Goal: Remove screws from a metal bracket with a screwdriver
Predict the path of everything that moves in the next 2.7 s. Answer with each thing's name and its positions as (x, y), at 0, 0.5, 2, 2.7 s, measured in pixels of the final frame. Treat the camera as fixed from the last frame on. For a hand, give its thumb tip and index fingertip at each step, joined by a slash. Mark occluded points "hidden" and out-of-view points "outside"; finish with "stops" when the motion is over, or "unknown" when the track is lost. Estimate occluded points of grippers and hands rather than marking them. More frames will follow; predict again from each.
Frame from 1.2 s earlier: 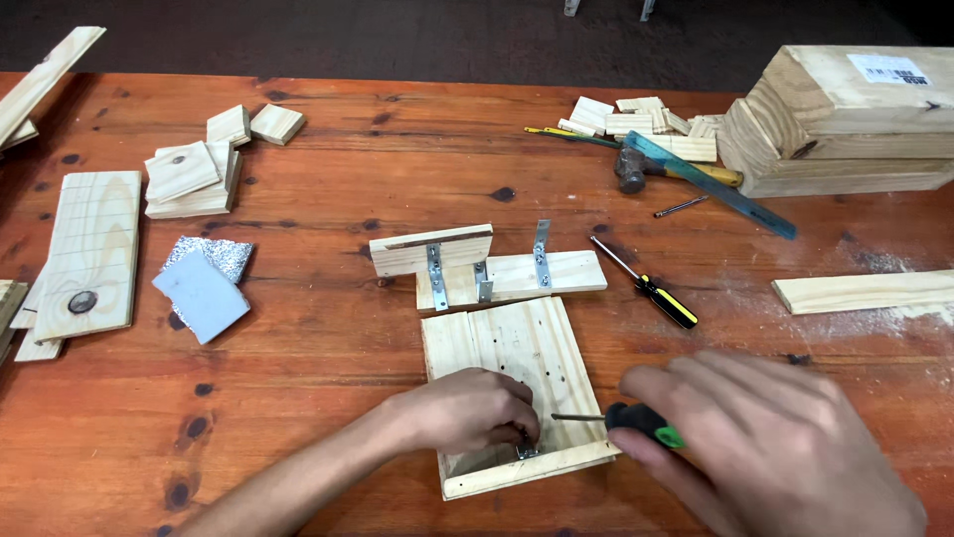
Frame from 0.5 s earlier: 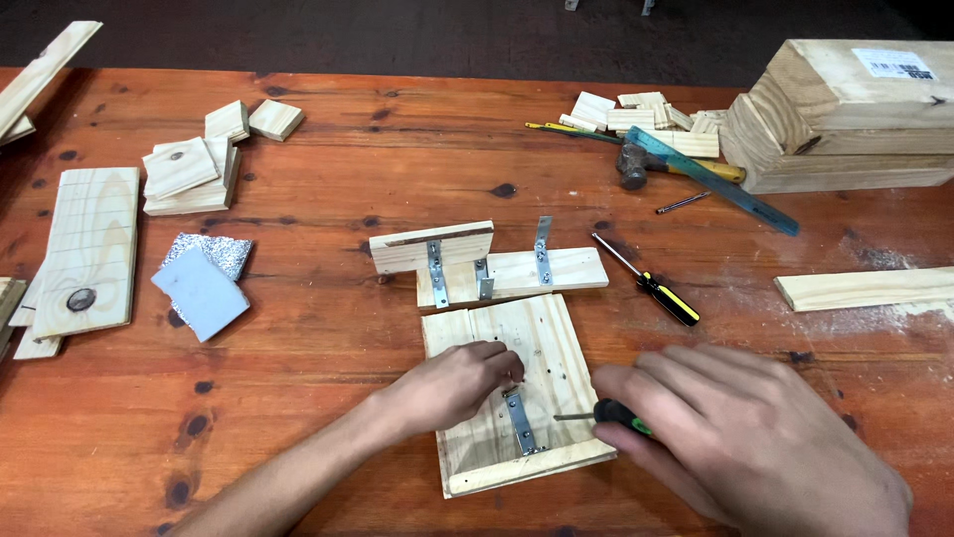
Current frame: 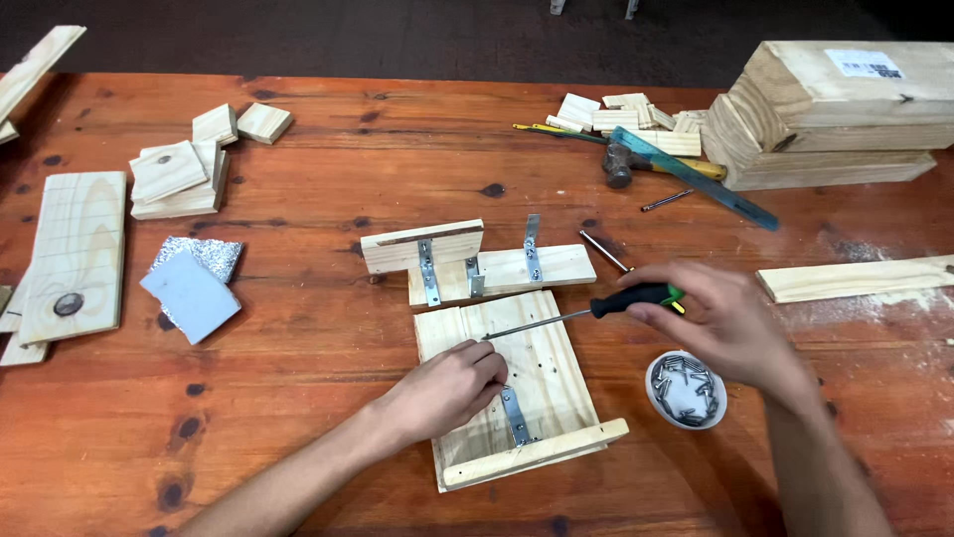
screwdriver with black and green handle: (595, 309) (551, 345) stops
narrow wooden strip with metal bracket: (534, 450) (534, 450) (534, 450) (516, 473)
left hand: (504, 385)/(497, 383) (495, 383)/(494, 382) (556, 363)/(569, 377) (486, 376)/(501, 385)
right hand: (628, 317)/(622, 292) (580, 360)/(570, 331) (633, 440)/(621, 405) (543, 466)/(527, 443)

